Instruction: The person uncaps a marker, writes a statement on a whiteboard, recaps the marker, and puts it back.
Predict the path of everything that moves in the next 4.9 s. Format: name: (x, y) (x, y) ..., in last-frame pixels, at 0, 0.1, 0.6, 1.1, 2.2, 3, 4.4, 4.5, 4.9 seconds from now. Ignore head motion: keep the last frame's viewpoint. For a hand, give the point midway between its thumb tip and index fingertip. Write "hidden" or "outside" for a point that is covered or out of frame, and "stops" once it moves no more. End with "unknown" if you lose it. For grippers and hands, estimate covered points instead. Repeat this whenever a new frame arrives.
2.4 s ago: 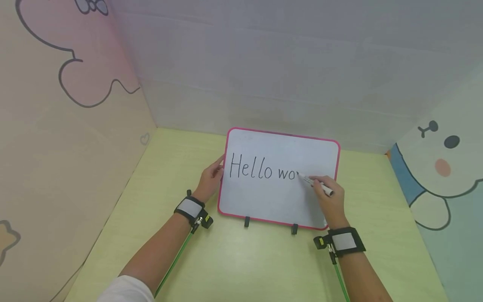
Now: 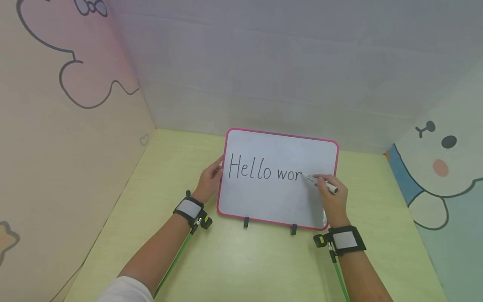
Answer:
white whiteboard marker: (321, 182) (323, 183) (325, 182) (324, 180) (324, 184) (324, 185) (334, 187) stops
right hand: (317, 178) (319, 178) (321, 178) (321, 175) (320, 180) (320, 182) (332, 182) stops

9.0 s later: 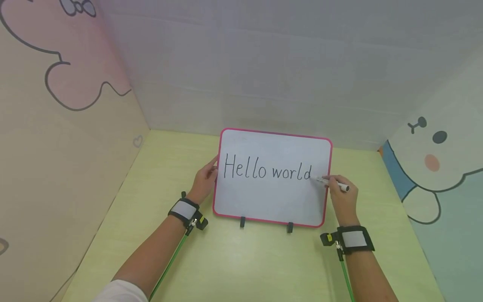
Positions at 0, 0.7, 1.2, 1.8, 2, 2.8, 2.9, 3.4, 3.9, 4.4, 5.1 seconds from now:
white whiteboard marker: (331, 182) (332, 185) (334, 184) (342, 184) (341, 182) (338, 183) (338, 183) (338, 185) stops
right hand: (327, 178) (329, 180) (331, 180) (340, 179) (338, 178) (334, 179) (334, 180) (335, 181) stops

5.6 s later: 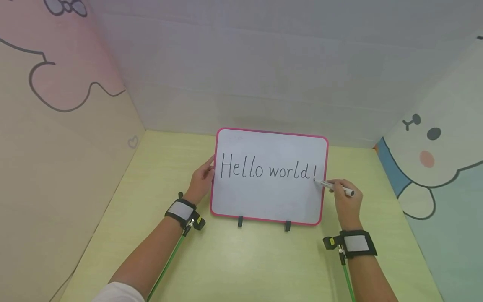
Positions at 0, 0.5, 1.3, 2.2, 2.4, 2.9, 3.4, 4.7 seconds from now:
white whiteboard marker: (335, 186) (345, 195) (351, 204) (345, 211) (330, 214) (304, 227) (299, 229) (292, 240)
black marker cap: (181, 195) (181, 195) (184, 199) (201, 177) (224, 190) (257, 214) (263, 219) (266, 232)
left hand: (214, 162) (213, 162) (186, 196) (199, 174) (221, 187) (255, 215) (263, 222) (261, 228)
right hand: (332, 183) (344, 190) (349, 198) (343, 207) (330, 215) (307, 230) (297, 232) (290, 240)

